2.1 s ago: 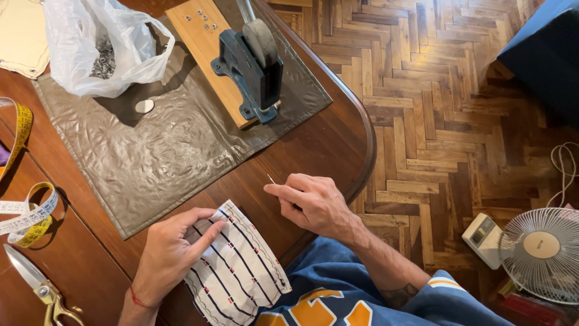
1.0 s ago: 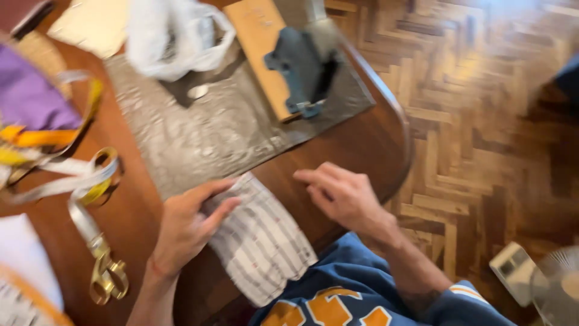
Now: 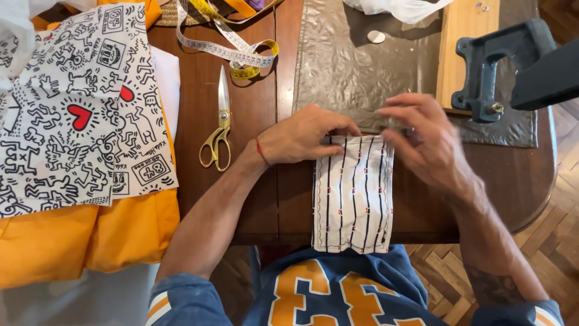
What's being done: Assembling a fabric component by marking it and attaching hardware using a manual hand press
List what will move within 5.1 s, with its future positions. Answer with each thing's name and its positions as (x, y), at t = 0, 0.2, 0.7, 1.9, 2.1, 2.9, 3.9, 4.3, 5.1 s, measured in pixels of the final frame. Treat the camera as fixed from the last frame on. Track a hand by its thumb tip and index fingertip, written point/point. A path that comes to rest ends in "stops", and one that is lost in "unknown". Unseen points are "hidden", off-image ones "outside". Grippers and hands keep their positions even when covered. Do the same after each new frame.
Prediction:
white striped fabric pouch: (353, 194) (353, 192) (354, 179) (370, 191) (375, 191) (368, 189) (336, 183) (336, 186) (338, 197)
left hand: (345, 154)/(358, 136) (347, 149)/(364, 124) (351, 133)/(355, 114) (355, 132)/(358, 125) (355, 130)/(362, 121) (342, 125)/(337, 122) (317, 138)/(319, 127) (318, 153)/(313, 139) (323, 165)/(309, 147)
right hand: (386, 132)/(383, 114) (364, 145)/(372, 135) (382, 143)/(392, 113) (385, 131)/(384, 127) (392, 137)/(384, 127) (398, 141)/(394, 132) (359, 161)/(361, 138) (362, 160)/(366, 147) (354, 157)/(368, 149)

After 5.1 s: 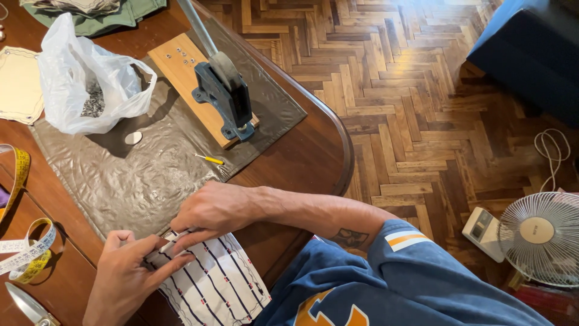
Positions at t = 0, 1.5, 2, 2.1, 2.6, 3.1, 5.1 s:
white striped fabric pouch: (213, 279) (206, 272) (213, 274) (218, 274) (212, 276) (217, 274) (221, 249)
left hand: (186, 261)/(161, 260) (166, 245)/(162, 235) (184, 238)/(175, 231) (183, 239)/(176, 231) (182, 236)/(162, 254) (187, 240)/(175, 235) (169, 250)/(168, 227)
right hand: (178, 252)/(194, 227) (187, 236)/(178, 225) (186, 235)/(183, 224) (189, 230)/(182, 224) (185, 232)/(189, 218) (195, 224)/(187, 215) unknown

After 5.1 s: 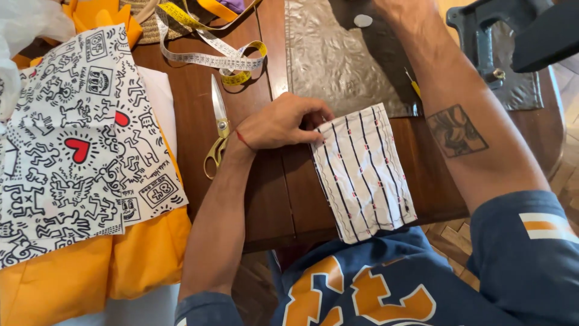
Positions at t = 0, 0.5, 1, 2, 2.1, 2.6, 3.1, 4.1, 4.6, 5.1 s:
white striped fabric pouch: (364, 174) (364, 175) (364, 181) (357, 175) (357, 176) (383, 167) (388, 154) (480, 176) (534, 233) (531, 243)
small metal snap fastener: hidden hidden (338, 128) (357, 118) (360, 118) (387, 158) (378, 155) hidden hidden hidden
left hand: (322, 143)/(332, 124) (329, 129)/(339, 116) (337, 123)/(342, 76) (354, 123)/(355, 109) (357, 125)/(358, 113) (391, 162)/(384, 170) (384, 169)/(375, 165) (512, 278)/(511, 277) outside (538, 256)/(560, 214)

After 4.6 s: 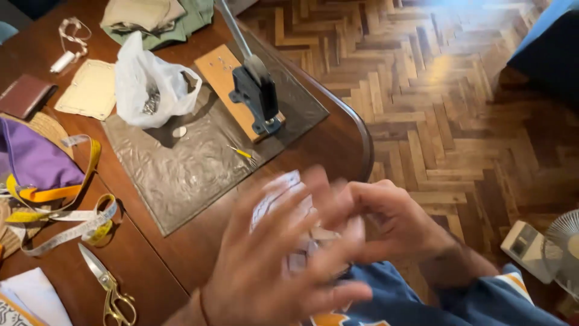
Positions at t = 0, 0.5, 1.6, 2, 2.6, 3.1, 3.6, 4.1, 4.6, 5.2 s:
white striped fabric pouch: (294, 217) (310, 221) (292, 182) (286, 162) (286, 158) (288, 158) (289, 158) (288, 164) (294, 173) (293, 180)
left hand: (369, 297)/(357, 232) (324, 224)/(316, 189) (278, 140)/(271, 133) (272, 115)/(264, 107) (267, 116)/(263, 109) (267, 115)/(263, 108) (267, 118)/(263, 108) (270, 132)/(258, 126) (278, 142)/(262, 134) (289, 151)/(268, 142)
right hand: (334, 244)/(335, 218) (322, 208)/(340, 171) (282, 127)/(288, 118) (277, 106)/(285, 93) (271, 105)/(272, 94) (271, 104)/(275, 95) (274, 108)/(274, 107) (275, 126)/(276, 121) (285, 139)/(283, 138) (287, 140)/(285, 149)

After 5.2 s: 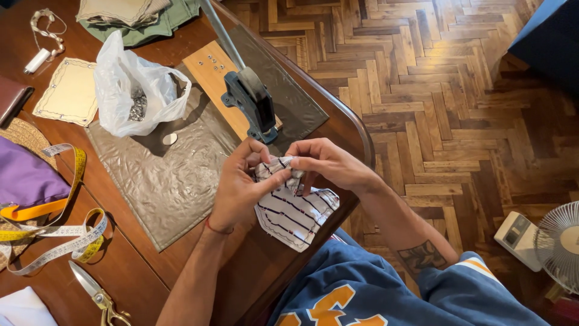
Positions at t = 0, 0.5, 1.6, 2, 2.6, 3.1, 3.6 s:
white striped fabric pouch: (293, 204) (291, 201) (276, 171) (277, 175) (276, 176) (277, 177) (275, 183)
hand press with metal lever: (251, 102) (251, 102) (251, 102) (251, 102) (251, 102) (238, 99) (195, 115)
left hand: (288, 172)/(266, 163) (288, 163)/(268, 153) (267, 126)/(259, 113) (261, 130)/(262, 130) (270, 131)/(260, 129) (269, 135)/(256, 128) (269, 136)/(257, 128)
right hand: (286, 163)/(284, 171) (288, 160)/(287, 160) (271, 117)/(283, 115) (276, 121)/(277, 120) (273, 129)/(273, 118) outside (373, 67)/(364, 78)

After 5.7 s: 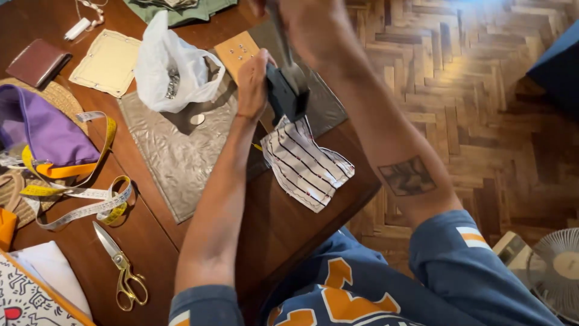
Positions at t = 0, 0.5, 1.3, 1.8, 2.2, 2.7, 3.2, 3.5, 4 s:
white striped fabric pouch: (305, 164) (312, 163) (306, 191) (288, 197) (283, 187) (247, 191) (237, 260) (222, 240) (212, 243)
left hand: (263, 50)/(273, 74) (295, 152)/(282, 128) (296, 162)/(292, 161) (290, 165)/(286, 156) (273, 179)/(270, 166) (252, 173)/(259, 175) (235, 233)/(229, 206) (225, 204)/(216, 186) (211, 201)/(205, 190)
right hand: (278, 7)/(259, 8) (302, 128)/(300, 96) (311, 153)/(311, 131) (301, 174)/(296, 159) (316, 166)/(316, 167) (317, 223)/(314, 224) (260, 225)/(254, 206) (229, 150)/(221, 141) (183, 80)/(172, 71)

